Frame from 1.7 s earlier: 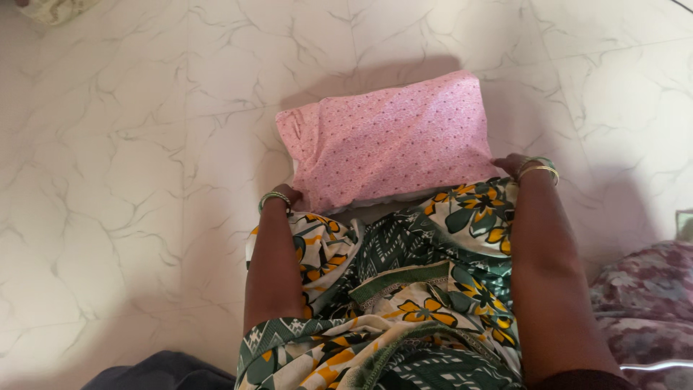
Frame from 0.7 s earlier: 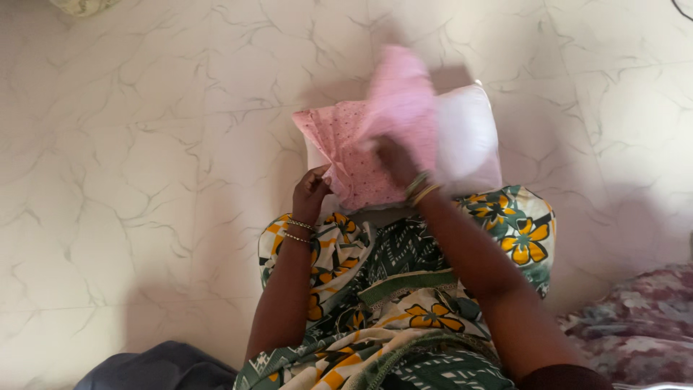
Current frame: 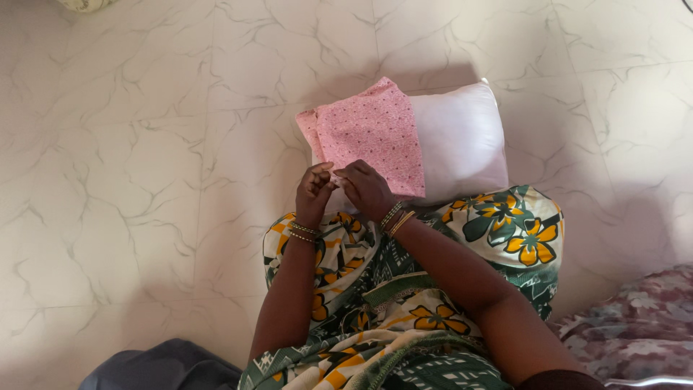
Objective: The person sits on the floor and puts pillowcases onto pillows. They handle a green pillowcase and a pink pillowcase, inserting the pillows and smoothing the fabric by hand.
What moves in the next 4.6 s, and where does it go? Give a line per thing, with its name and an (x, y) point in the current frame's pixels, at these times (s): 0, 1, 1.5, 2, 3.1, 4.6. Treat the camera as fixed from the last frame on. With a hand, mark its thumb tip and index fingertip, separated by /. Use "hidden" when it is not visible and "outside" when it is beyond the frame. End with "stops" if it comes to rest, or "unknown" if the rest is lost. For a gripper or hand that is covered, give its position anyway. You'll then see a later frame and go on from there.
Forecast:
pink dotted pillowcase: (370, 138) (368, 137) (369, 138) (360, 140) (403, 178) (390, 147)
left hand: (332, 184)/(330, 165) (326, 178)/(328, 170) (325, 178)/(327, 171) (307, 173)/(307, 167) (268, 138)/(261, 132) (313, 183)/(305, 184)
right hand: (343, 180)/(339, 172) (361, 202)/(360, 192) (357, 207)/(357, 197) (412, 186)/(424, 163) (548, 120)/(555, 114) (481, 162)/(482, 164)

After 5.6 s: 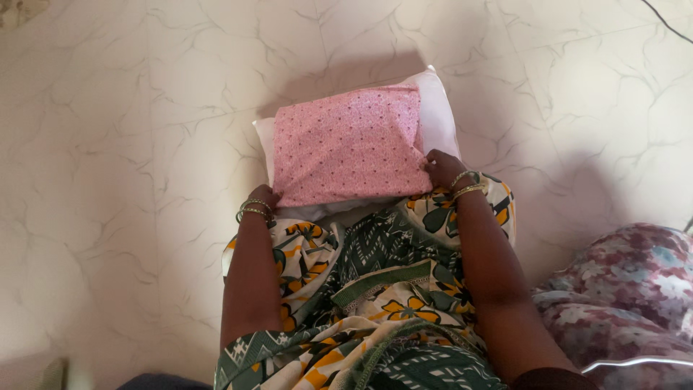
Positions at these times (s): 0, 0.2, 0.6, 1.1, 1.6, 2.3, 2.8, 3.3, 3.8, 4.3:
pink dotted pillowcase: (350, 148) (349, 152) (352, 151) (351, 145) (351, 149) (360, 159) (364, 153) stops
left hand: (283, 194)/(275, 198) (281, 199)/(272, 198) (285, 185)/(274, 183) (285, 186)/(273, 184) (280, 170)/(272, 179) (291, 181)/(284, 187) (295, 181)/(288, 185) (297, 179)/(289, 183) (296, 181)/(287, 182) (294, 181)/(284, 188)
right hand: (422, 163)/(429, 161) (429, 151)/(435, 155) (420, 103)/(423, 97) (412, 70)/(416, 70) (312, 146)/(317, 118) (414, 111)/(429, 95) (307, 225)/(299, 195) (417, 136)/(432, 116) (314, 218)/(310, 208) (451, 163)/(462, 170)

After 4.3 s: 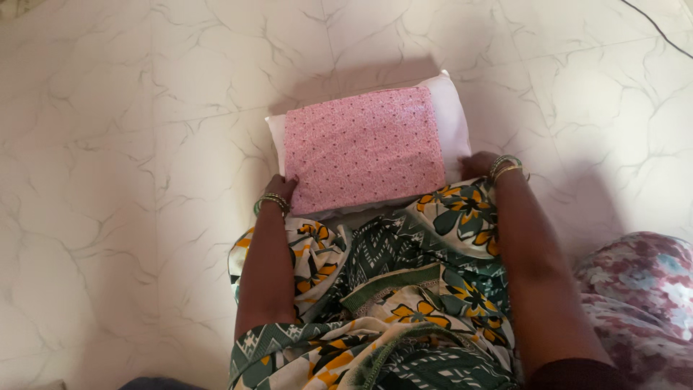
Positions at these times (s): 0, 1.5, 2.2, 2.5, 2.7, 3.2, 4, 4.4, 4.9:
pink dotted pillowcase: (364, 149) (420, 166) (376, 140) (381, 146) (382, 145) (377, 151) (366, 150) stops
left hand: (297, 178)/(286, 185) (258, 182)/(265, 180) (301, 170)/(295, 169) (310, 168)/(301, 166) (311, 170)/(303, 167) (316, 173)/(303, 169) (316, 155)/(292, 143) stops
right hand: (454, 163)/(464, 170) (534, 133)/(536, 122) (436, 120)/(440, 105) (358, 166)/(360, 140) (312, 199)/(306, 169) (431, 125)/(443, 108) (412, 137)/(424, 116) (386, 134)/(390, 119) (352, 129)/(358, 102)

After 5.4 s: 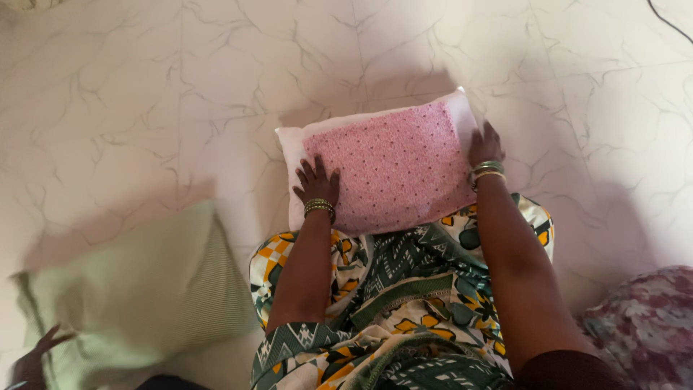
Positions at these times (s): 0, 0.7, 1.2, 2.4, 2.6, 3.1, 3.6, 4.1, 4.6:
pink dotted pillowcase: (388, 168) (388, 168) (388, 168) (576, 156) (635, 186) (683, 206) (686, 208) (659, 201) (659, 201)
white pillow: (382, 164) (382, 164) (382, 164) (564, 153) (616, 180) (662, 195) (663, 198) (638, 191) (638, 191)
green checked pillowcase: (139, 292) (139, 292) (139, 292) (178, 218) (213, 192) (352, 157) (402, 145) (395, 144) (395, 152)
white pillow: (139, 292) (139, 292) (139, 292) (182, 218) (217, 192) (355, 158) (406, 146) (400, 144) (395, 152)
left hand: (339, 170)/(316, 155) (337, 173)/(315, 157) (247, 193)/(224, 181) (215, 240)/(208, 239) (251, 208)/(242, 206) (398, 181)/(396, 182) (333, 180)/(325, 174) (329, 186)/(317, 173) (315, 184)/(289, 177)
right hand: (475, 131)/(489, 122) (431, 185)/(440, 147) (415, 188)/(415, 154) (487, 173)/(483, 162) (554, 208)/(549, 196) (578, 224)/(572, 210) (578, 222)/(573, 212) (380, 199)/(384, 167) (397, 194)/(393, 183)

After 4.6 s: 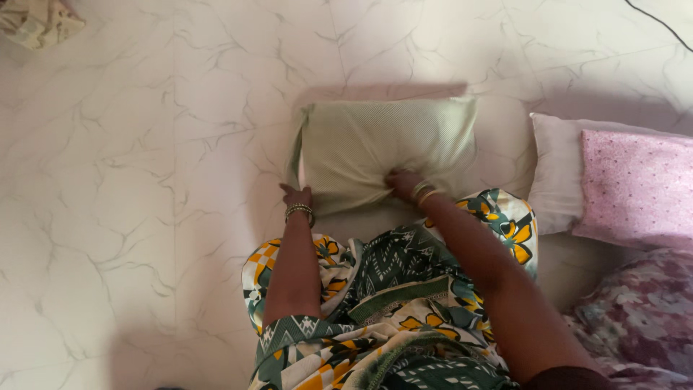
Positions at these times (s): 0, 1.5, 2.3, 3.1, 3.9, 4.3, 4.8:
green checked pillowcase: (383, 153) (394, 153) (368, 155) (380, 158) (389, 157) (393, 153) (406, 146)
white pillow: (383, 153) (392, 154) (364, 159) (366, 172) (377, 181) (378, 185) (382, 193)
left hand: (309, 189)/(283, 184) (334, 187)/(329, 186) (301, 178)/(304, 190) (297, 178)/(296, 179) (320, 177)/(314, 178) (334, 173)/(323, 180) (361, 175)/(348, 149)
right hand: (390, 194)/(385, 184) (403, 196)/(400, 184) (356, 211)/(355, 201) (393, 213)/(401, 213) (391, 218)/(398, 216) (403, 213)/(406, 211) (356, 166)/(358, 142)

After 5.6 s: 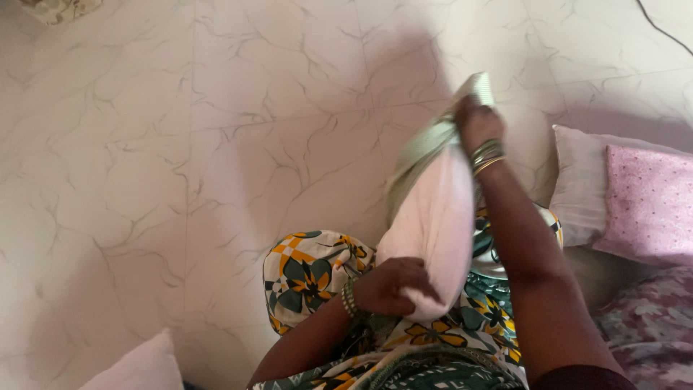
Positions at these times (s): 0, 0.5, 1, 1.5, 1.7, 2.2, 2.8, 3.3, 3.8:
green checked pillowcase: (439, 141) (469, 159) (455, 154) (447, 156) (434, 156) (417, 146) (407, 156) (389, 156) (384, 172)
white pillow: (430, 227) (383, 170) (386, 159) (383, 153) (369, 154) (350, 163) (344, 179) (336, 193) (335, 203)
left hand: (413, 299)/(428, 291) (318, 156)/(310, 141) (368, 223)/(372, 170) (352, 178)/(361, 158) (333, 171)/(340, 153) (277, 167)/(277, 150) (305, 208)/(310, 190) (311, 184)/(294, 169) (327, 173)/(321, 165)
right hand: (461, 110)/(467, 104) (456, 125)/(464, 120) (397, 212)/(387, 186) (394, 205)/(381, 192) (395, 205)/(386, 197) (432, 199)/(423, 193) (426, 160)/(440, 142) (419, 159)/(419, 139) (401, 163)/(417, 112)

